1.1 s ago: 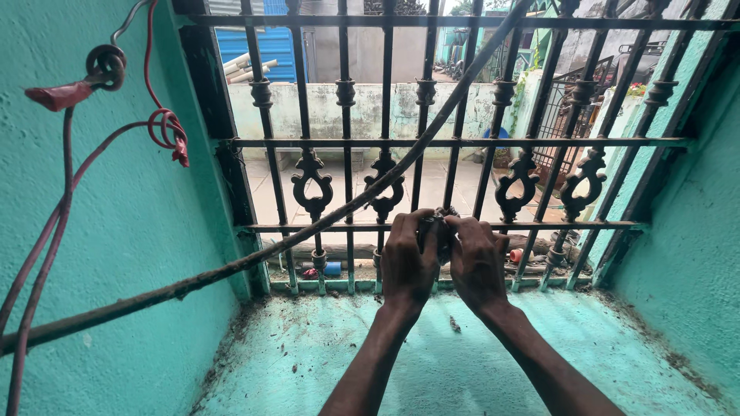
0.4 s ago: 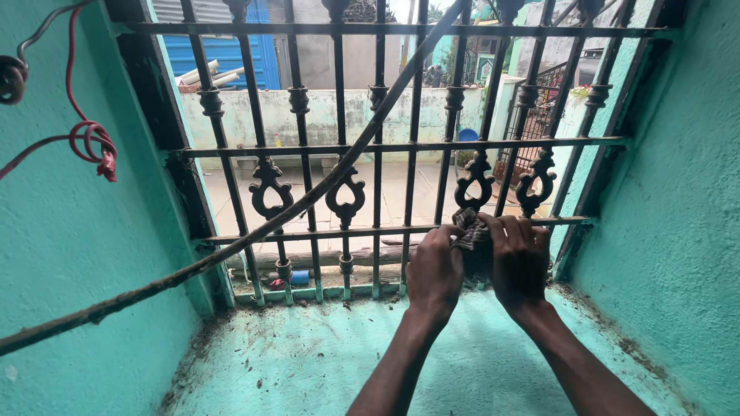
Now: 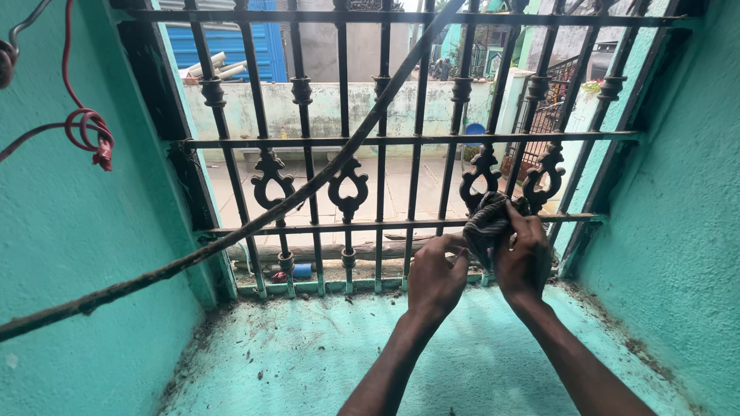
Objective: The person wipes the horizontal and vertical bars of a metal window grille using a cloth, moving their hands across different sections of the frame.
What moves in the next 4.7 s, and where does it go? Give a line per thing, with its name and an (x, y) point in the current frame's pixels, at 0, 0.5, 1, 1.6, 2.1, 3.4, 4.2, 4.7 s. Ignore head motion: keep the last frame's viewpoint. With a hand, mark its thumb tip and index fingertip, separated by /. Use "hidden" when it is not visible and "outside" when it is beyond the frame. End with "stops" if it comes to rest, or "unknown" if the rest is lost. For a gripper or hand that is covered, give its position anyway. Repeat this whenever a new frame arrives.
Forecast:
dark striped cloth: (491, 229) (519, 231) (538, 232) (551, 171) (546, 167) (551, 175) (566, 180) (555, 200)
left hand: (466, 253)/(466, 244) (438, 247)/(441, 237) (470, 255)/(472, 242) (501, 274)/(504, 264) (487, 277)/(493, 268) (488, 281)/(494, 272) (496, 292)/(505, 283) (500, 297)/(508, 287)
right hand: (498, 230)/(509, 205) (523, 222)/(515, 216) (546, 212)/(564, 206) (550, 156)/(593, 138) (532, 154)/(567, 154) (533, 194)/(540, 166) (538, 196)/(555, 172) (536, 220)/(554, 190)

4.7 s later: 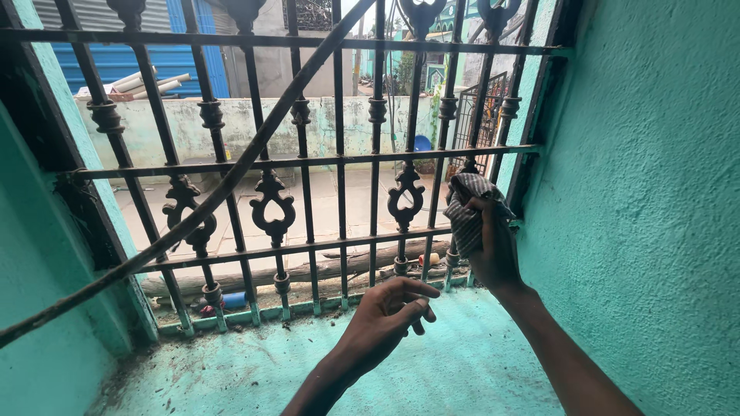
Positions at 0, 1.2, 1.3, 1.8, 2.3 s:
dark striped cloth: (474, 208) (463, 200) (462, 203) (466, 204) (486, 198)
right hand: (460, 228)/(471, 199) (462, 228)/(463, 188) (454, 231)/(462, 193) (451, 213)/(460, 190) (454, 209)/(474, 192)

